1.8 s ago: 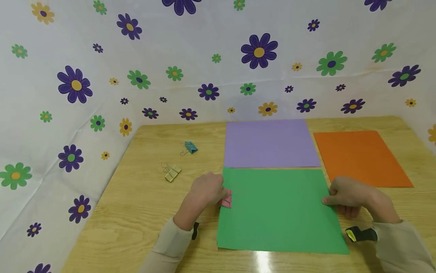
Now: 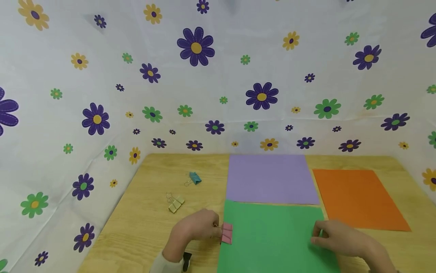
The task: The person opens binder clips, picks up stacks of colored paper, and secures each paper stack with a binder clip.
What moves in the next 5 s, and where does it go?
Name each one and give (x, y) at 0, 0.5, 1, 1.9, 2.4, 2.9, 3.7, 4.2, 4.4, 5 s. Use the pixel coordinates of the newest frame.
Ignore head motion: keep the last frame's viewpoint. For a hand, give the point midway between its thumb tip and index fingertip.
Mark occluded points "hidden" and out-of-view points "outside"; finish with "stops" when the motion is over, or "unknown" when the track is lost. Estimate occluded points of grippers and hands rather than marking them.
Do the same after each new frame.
left hand: (211, 228) (213, 226) (214, 226) (214, 227) (216, 224) (215, 221) (214, 221) (215, 221) (215, 221) (210, 217)
right hand: (300, 234) (298, 231) (298, 231) (288, 188) (284, 184) (285, 178) (276, 174) stops

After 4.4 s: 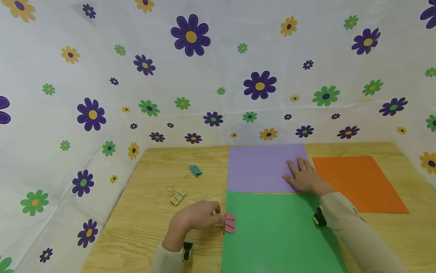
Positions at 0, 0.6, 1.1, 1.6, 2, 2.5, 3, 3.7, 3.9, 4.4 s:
left hand: (216, 212) (211, 209) (193, 191) (190, 192) (191, 196) (189, 195) (185, 191) (175, 188) (172, 187) (161, 186)

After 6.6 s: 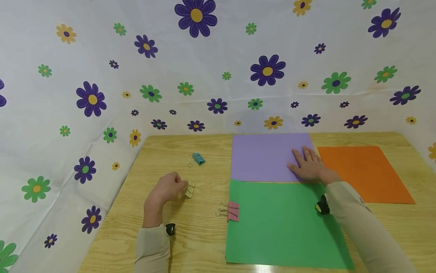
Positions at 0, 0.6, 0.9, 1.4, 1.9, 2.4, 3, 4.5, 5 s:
right hand: (281, 156) (280, 155) (281, 155) (283, 155) (293, 151) (294, 153) (293, 156) (300, 153) (298, 154)

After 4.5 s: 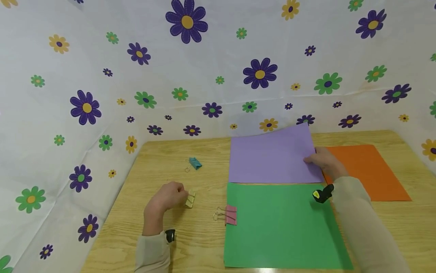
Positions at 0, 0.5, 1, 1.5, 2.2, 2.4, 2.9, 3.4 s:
purple paper stack: (274, 156) (274, 156) (274, 155) (274, 154) (277, 147) (276, 145) (282, 137) (285, 131)
yellow binder clip: (190, 199) (192, 195) (193, 193) (197, 190) (199, 175) (195, 163) (199, 154) (198, 153)
left hand: (180, 192) (181, 188) (181, 186) (184, 185) (186, 168) (184, 164) (187, 163) (188, 162)
right hand: (296, 154) (294, 155) (295, 155) (295, 155) (297, 150) (296, 148) (300, 146) (306, 145)

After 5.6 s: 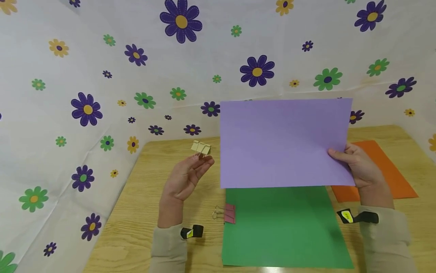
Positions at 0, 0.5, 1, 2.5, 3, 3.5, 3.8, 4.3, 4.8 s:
purple paper stack: (286, 143) (286, 143) hidden (287, 144) (290, 145) (294, 145) (295, 148) (294, 151) (294, 153)
yellow binder clip: (201, 148) (198, 148) (200, 151) (196, 150) (210, 155) (214, 162) (215, 165) (219, 170) (220, 172)
left hand: (196, 156) (196, 154) (192, 155) (189, 151) (198, 162) (204, 167) (205, 168) (207, 173) (204, 175)

